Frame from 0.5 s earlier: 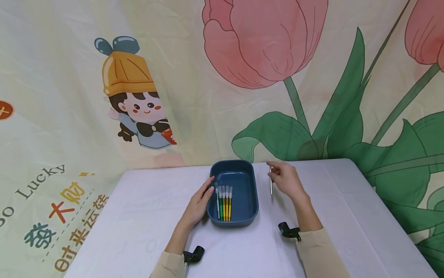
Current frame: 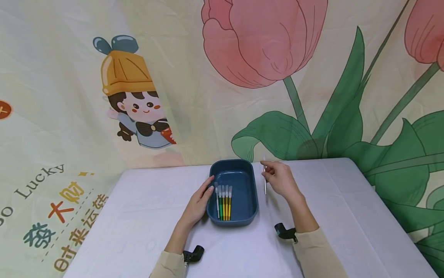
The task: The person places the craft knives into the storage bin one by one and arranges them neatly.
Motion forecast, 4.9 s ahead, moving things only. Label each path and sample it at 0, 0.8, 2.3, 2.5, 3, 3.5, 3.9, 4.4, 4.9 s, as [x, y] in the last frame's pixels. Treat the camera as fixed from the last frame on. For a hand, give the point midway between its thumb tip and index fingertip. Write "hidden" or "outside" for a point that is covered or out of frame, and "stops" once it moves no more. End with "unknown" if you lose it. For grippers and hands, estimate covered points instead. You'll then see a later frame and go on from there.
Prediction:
white craft knife with clear cap: [265, 176] [257, 176] [239, 184] [238, 186] [235, 189] [235, 191] [234, 194] [233, 198] [233, 201]
right hand: [249, 167] [241, 168] [224, 178] [223, 179] [220, 182] [219, 184] [218, 185] [217, 190] [217, 193]

